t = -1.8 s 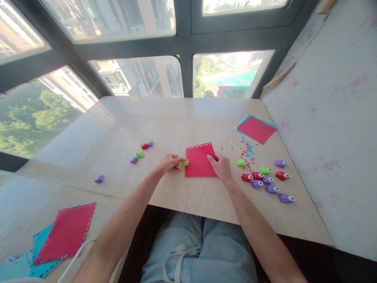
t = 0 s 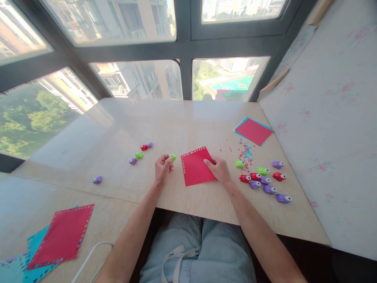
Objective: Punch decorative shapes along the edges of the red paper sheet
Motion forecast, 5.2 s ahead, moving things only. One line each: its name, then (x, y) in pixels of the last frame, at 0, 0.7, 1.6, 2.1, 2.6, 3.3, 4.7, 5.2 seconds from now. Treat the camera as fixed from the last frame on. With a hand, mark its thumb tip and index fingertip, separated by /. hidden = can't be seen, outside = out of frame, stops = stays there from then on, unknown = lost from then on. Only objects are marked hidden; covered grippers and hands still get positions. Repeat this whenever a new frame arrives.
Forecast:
red paper sheet with punched edges: (197, 167) (206, 162) (203, 165) (202, 166) (203, 167) (203, 168) (203, 166) (206, 165)
green craft punch: (173, 157) (173, 158) (261, 190) (260, 197) stops
purple craft punch: (133, 161) (133, 161) (133, 161) (133, 161) (133, 161) (132, 162) (180, 171) (187, 172)
left hand: (172, 158)/(172, 159) (171, 160)/(171, 161) (261, 194)/(260, 190) (258, 199)/(254, 196) (216, 170)/(216, 171) (135, 166)/(128, 160) (185, 174)/(180, 171) (189, 176)/(187, 168)
right hand: (207, 159)/(206, 162) (216, 158)/(215, 161) unknown

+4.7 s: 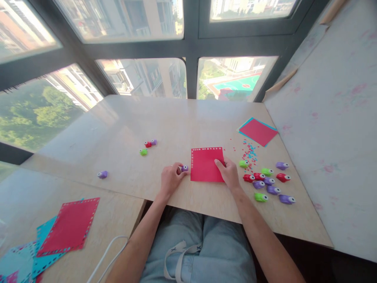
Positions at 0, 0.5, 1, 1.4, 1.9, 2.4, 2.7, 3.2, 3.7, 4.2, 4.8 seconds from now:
purple craft punch: (184, 168) (190, 170) (189, 169) (189, 169) (190, 169) stops
left hand: (189, 171)/(183, 168) (192, 174)/(190, 166) (189, 172)/(189, 168) stops

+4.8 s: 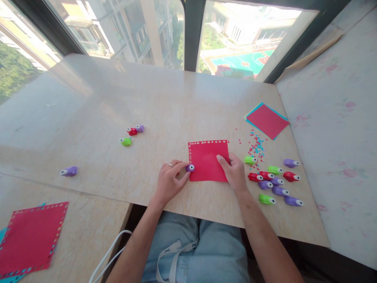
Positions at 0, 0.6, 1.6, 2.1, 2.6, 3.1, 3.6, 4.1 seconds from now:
left hand: (189, 172)/(190, 166) (188, 173)/(190, 166) (188, 173)/(190, 167) (188, 173)/(190, 167) (188, 173)/(190, 166) (179, 165)/(178, 167) (193, 163)/(181, 171) (194, 167)/(182, 172)

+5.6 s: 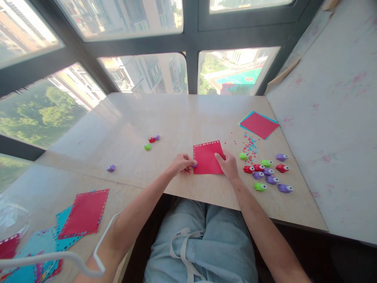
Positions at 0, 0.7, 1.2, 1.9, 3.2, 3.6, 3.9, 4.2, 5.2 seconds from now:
red paper sheet with punched edges: (209, 158) (209, 157) (210, 157) (208, 158) hidden hidden hidden (208, 162) (235, 173)
purple craft punch: (194, 164) (195, 163) (187, 164) (192, 165) hidden hidden (244, 162) (244, 162) hidden
left hand: (197, 163)/(191, 163) (198, 162)/(192, 162) (191, 166)/(189, 164) (193, 166)/(192, 166) (243, 163)/(242, 162) unknown

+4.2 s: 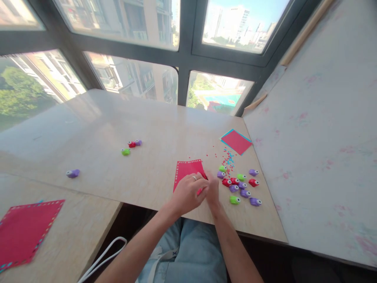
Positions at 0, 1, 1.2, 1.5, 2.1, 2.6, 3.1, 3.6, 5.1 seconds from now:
red paper sheet with punched edges: (189, 174) (214, 186) (215, 186) (210, 187) (204, 188) (201, 189) (202, 190) (201, 191) (199, 189)
left hand: (206, 187)/(209, 187) (202, 168)/(205, 159) (205, 166)/(209, 155) (180, 158)/(182, 150) (124, 156)/(113, 150) (131, 154)/(128, 151) (135, 154)/(132, 153) (133, 153)/(128, 149) (141, 148)/(138, 148)
right hand: (201, 174)/(202, 180) (225, 190)/(228, 187) (225, 190)/(228, 187) (221, 189)/(223, 186) (215, 189)/(215, 188) (213, 188)/(212, 186) (213, 188)/(213, 185) (212, 189)/(213, 185) (209, 186)/(209, 184)

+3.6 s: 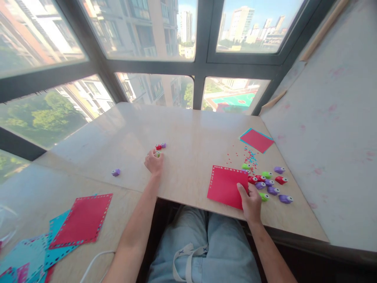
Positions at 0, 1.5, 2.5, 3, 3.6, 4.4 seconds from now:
red paper sheet with punched edges: (227, 186) (225, 185) (224, 184) (224, 185) (222, 182) (217, 169)
purple craft punch: (164, 145) (164, 145) (166, 145) (170, 145) (178, 149) (198, 168)
red craft punch: (158, 147) (162, 149) (166, 148) stops
left hand: (161, 154)/(155, 150) (166, 150)/(164, 149) (168, 147)/(164, 143) (171, 148)/(169, 145) (179, 151)/(179, 150) (200, 171)/(201, 166)
right hand: (239, 184)/(238, 181) (235, 181)/(234, 180) (235, 181)/(235, 180) (235, 181)/(234, 180) (234, 179)/(233, 181) (227, 165)/(229, 172)

